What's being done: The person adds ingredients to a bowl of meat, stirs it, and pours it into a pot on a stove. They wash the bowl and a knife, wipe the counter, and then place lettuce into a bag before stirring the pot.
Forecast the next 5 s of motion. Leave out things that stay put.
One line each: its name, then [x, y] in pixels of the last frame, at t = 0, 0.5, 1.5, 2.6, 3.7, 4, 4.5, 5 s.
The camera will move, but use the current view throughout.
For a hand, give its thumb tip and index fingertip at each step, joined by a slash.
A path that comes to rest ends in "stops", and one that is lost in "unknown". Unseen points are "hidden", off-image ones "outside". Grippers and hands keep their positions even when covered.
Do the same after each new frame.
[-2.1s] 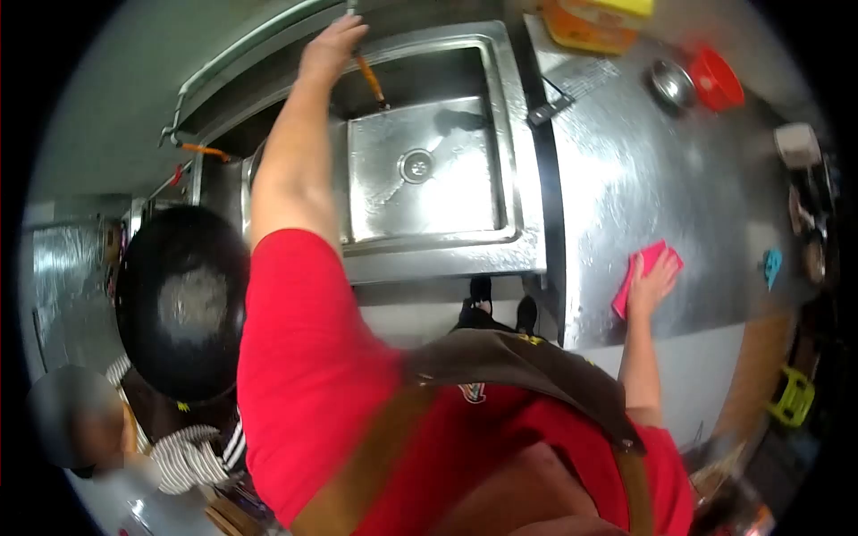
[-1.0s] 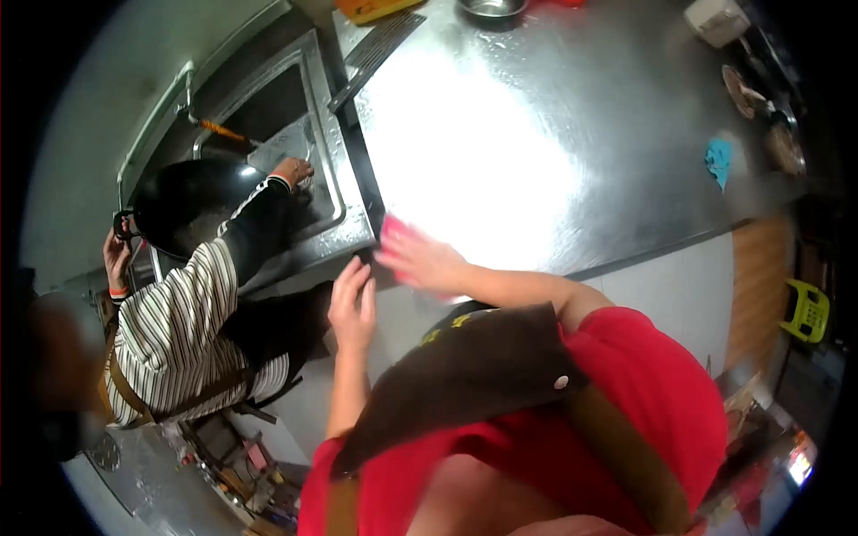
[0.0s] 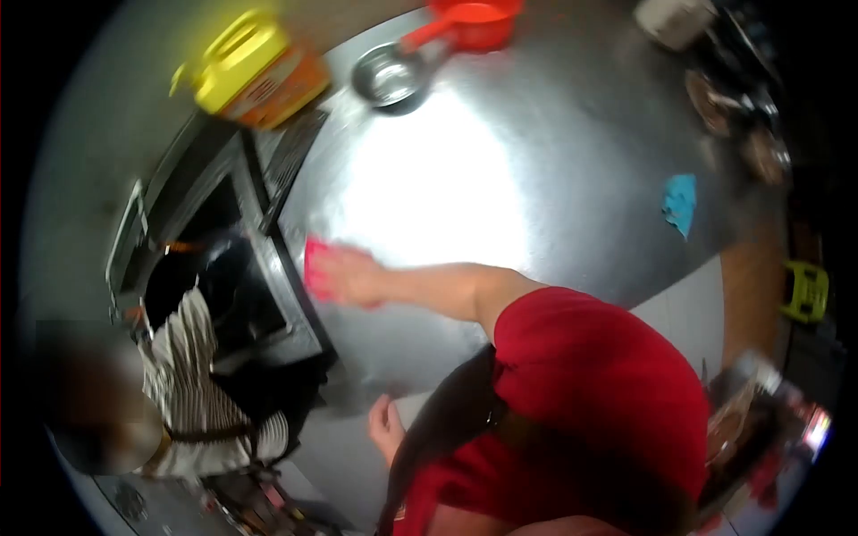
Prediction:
pink cloth: [326, 269] [582, 102] [428, 298] hidden hidden hidden hidden hidden
blue cloth: [680, 202] [680, 202] [512, 218] hidden hidden hidden hidden hidden
red plastic bag: hidden hidden hidden [483, 344] [484, 355] [480, 351] [482, 361] [492, 364]
left hand: [390, 404]/[387, 398] [391, 387]/[386, 377] [437, 313]/[410, 293] [471, 312]/[448, 307] [468, 338]/[464, 337] [469, 343]/[464, 341] [477, 344]/[469, 338] [457, 327]/[449, 319]
right hand: [333, 287]/[319, 271] [567, 99]/[580, 78] [528, 302]/[529, 258] [509, 283]/[508, 277] [477, 314]/[474, 299] [476, 291]/[475, 274] [473, 315]/[471, 310] [496, 331]/[494, 327]

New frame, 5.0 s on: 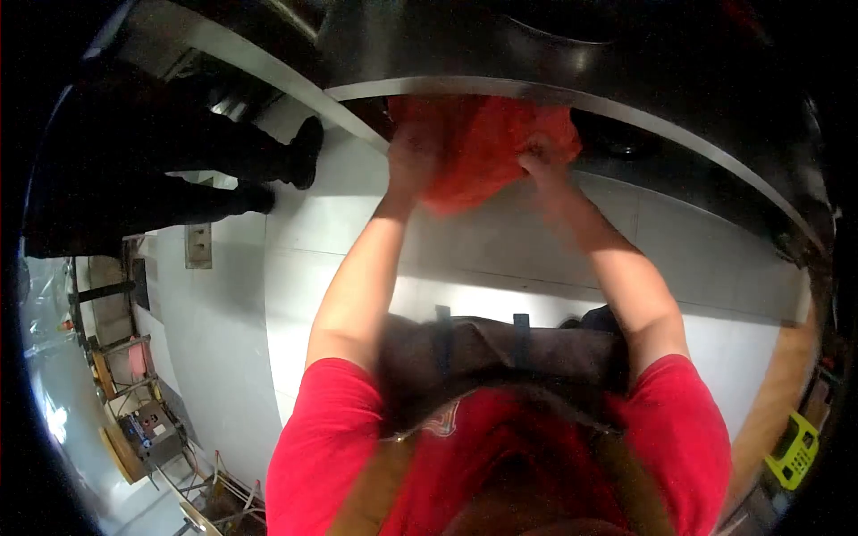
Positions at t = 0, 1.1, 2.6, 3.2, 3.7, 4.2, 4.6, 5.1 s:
red plastic bag: [469, 158] [497, 231] [470, 241] [469, 261] stops
green lettuce bunch: hidden hidden [471, 215] [490, 224] [487, 216] [495, 244] [483, 251] [465, 248]
left hand: [435, 140]/[429, 118] [438, 219]/[441, 217] [447, 213]/[444, 197] [481, 227]/[482, 197] [482, 203]/[482, 179] [480, 208]/[480, 193] [494, 224]/[486, 198] [472, 226]/[465, 194]
right hand: [517, 159]/[516, 152] [572, 207]/[564, 201] [463, 225]/[454, 218] [505, 218]/[491, 206] [507, 203]/[494, 182] [499, 212]/[485, 203] [495, 205]/[489, 203] [485, 231]/[479, 208]

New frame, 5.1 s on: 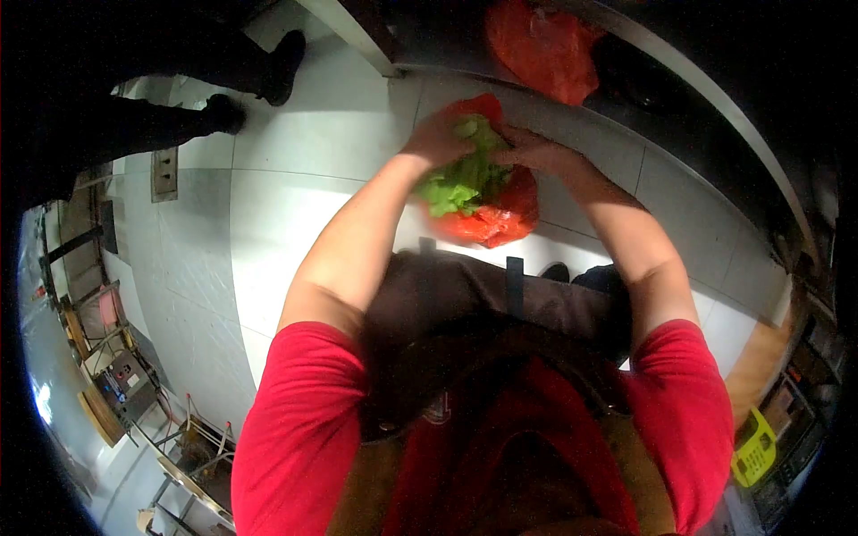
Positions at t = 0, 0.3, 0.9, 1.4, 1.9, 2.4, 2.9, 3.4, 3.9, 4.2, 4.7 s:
green lettuce bunch: [464, 172] [458, 165] hidden hidden [435, 175] [461, 172] [457, 180] [447, 175] [448, 174] [449, 178] [449, 164]
left hand: [475, 147]/[470, 111] [457, 129]/[455, 116] [490, 127]/[485, 106] [488, 146]/[488, 117] [456, 133]/[460, 120] [483, 138]/[479, 116] [471, 144]/[472, 122] [469, 140]/[462, 122] [476, 142]/[473, 124] [471, 136]/[475, 125] [446, 105]/[458, 106]
right hand: [491, 155]/[484, 129] [507, 164]/[493, 135] [494, 146]/[479, 117] [472, 149]/[453, 120] [532, 143]/[509, 121] [510, 118]/[493, 109] [494, 151]/[480, 118] [504, 134]/[497, 119] [506, 123]/[501, 128] [509, 118]/[501, 125] [512, 117]/[506, 113]

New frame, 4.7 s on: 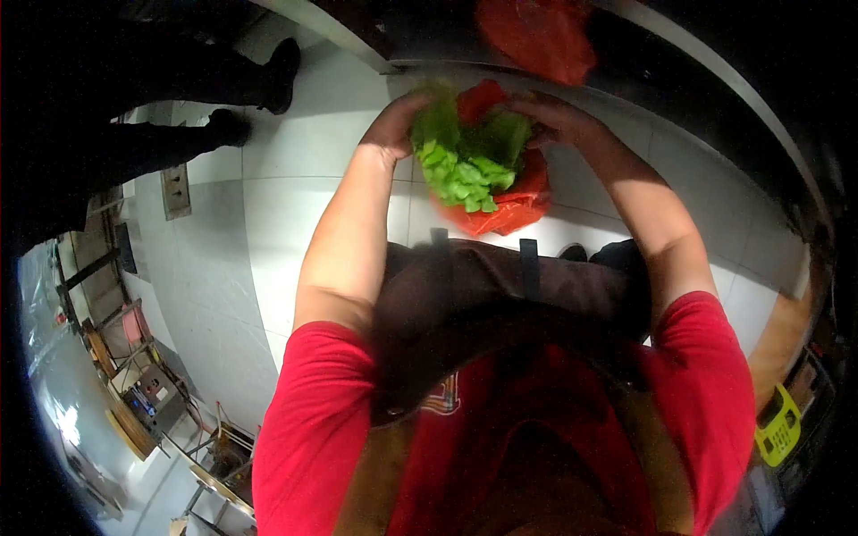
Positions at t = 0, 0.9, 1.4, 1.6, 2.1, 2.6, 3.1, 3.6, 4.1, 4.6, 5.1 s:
red plastic bag: [496, 174] [496, 174] [496, 174] [496, 174] [478, 170] [480, 172] [483, 165] [475, 174] [459, 130] [429, 24] [444, 20]
green lettuce bunch: [450, 155] [463, 170] [468, 161] [453, 137] [380, 170] [395, 185] [407, 172] [416, 175] [377, 103] [365, 120] [386, 104]
green lettuce bunch: [503, 139] [502, 143] [503, 140] [510, 134] [503, 185] [517, 186] [492, 183] [479, 173] [461, 133] [429, 13] hidden
left hand: [440, 97]/[453, 97] [491, 147]/[486, 106] [488, 134]/[477, 102] [458, 106]/[446, 88] [441, 145]/[431, 132] [427, 153]/[421, 149] [425, 123]/[428, 122] [456, 145]/[458, 126] [448, 78]/[438, 60] [382, 75]/[360, 69] [376, 81]/[361, 85]
right hand: [509, 102]/[504, 99] [496, 106]/[495, 114] [502, 102]/[496, 110] [522, 95]/[514, 104] [491, 135]/[509, 151] [495, 150]/[513, 155] [487, 193]/[491, 164] [487, 157]/[466, 116] [484, 101]/[478, 77] [444, 29]/outside [436, 39]/[422, 9]

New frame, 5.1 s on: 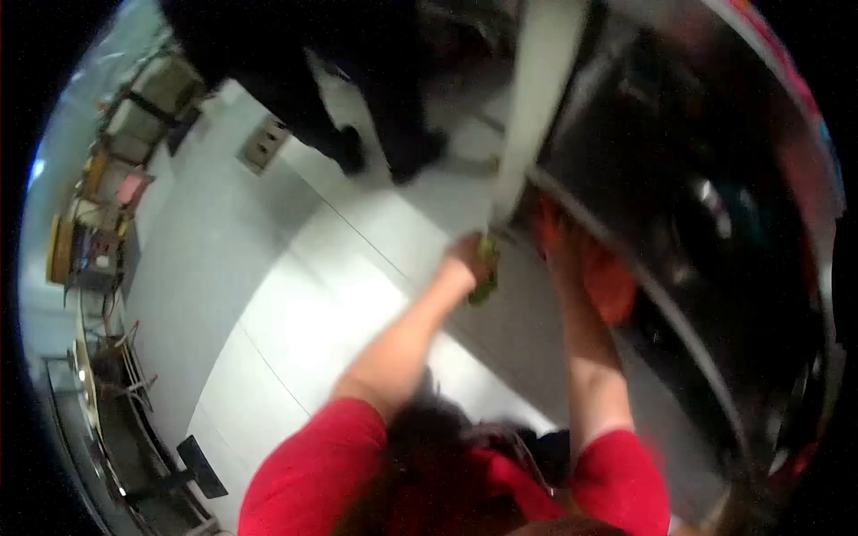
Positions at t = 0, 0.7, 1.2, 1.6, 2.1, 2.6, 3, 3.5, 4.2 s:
red plastic bag: [556, 230] [519, 170] hidden hidden hidden hidden hidden hidden hidden
green lettuce bunch: [484, 271] hidden hidden hidden [127, 92] hidden hidden hidden hidden
left hand: [493, 252]/[479, 242] [205, 500]/[206, 505] [141, 404]/[142, 410] [118, 274]/[118, 279] [129, 84]/[127, 90] [164, 90]/[162, 96] [172, 64]/[171, 69] [186, 38]/[185, 43] [190, 30]/[188, 34]
right hand: [543, 244]/[554, 217] [320, 438]/[366, 379] [196, 177]/[205, 181] [124, 101]/[134, 98] [200, 20]/[210, 19] outside outside outside outside

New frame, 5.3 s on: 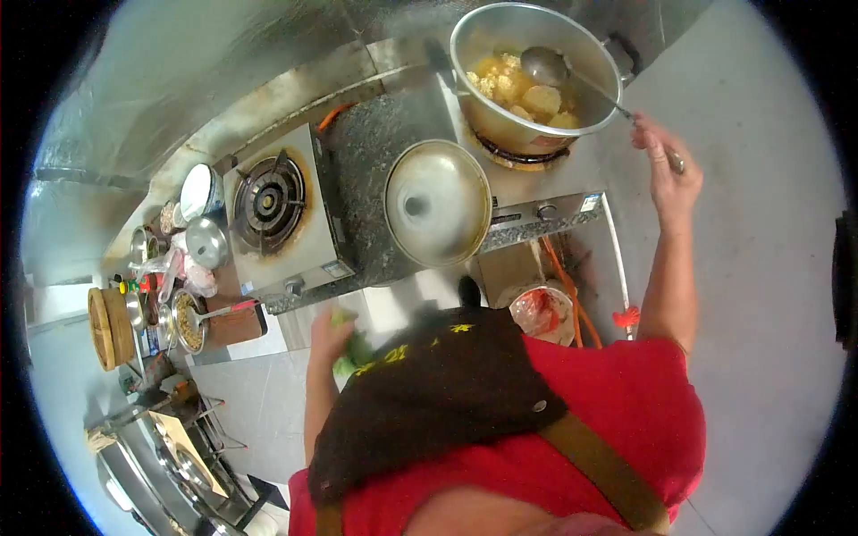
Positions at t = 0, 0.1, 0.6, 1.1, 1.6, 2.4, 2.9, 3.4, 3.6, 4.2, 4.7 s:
green lettuce bunch: [351, 348] [355, 319] [402, 239] [413, 241] [292, 141] [506, 25] [572, 223] [430, 396] [426, 460] outside outside
metal ladle: [597, 91] [595, 92] [640, 99] [643, 123] [682, 175] [672, 272] [615, 389] [439, 526] outside outside outside
metal pot lid: [437, 204] [437, 204] [439, 203] [438, 207] [388, 106] [545, 70] [593, 121] [593, 121] hidden hidden hidden
left hand: [352, 320]/[345, 316] [361, 293]/[351, 288] [412, 206]/[398, 198] [429, 214]/[409, 201] [338, 95]/[327, 68] [558, 41]/[558, 24] [637, 208]/[662, 172] [456, 406]/[472, 400] [441, 472]/[455, 469] outside outside
right hand: [645, 137]/[638, 127] [641, 132]/[634, 123] [726, 180]/[714, 164] [710, 191]/[701, 177] [747, 273]/[739, 259] [713, 354]/[708, 345] [638, 438]/[627, 419] outside outside outside outside

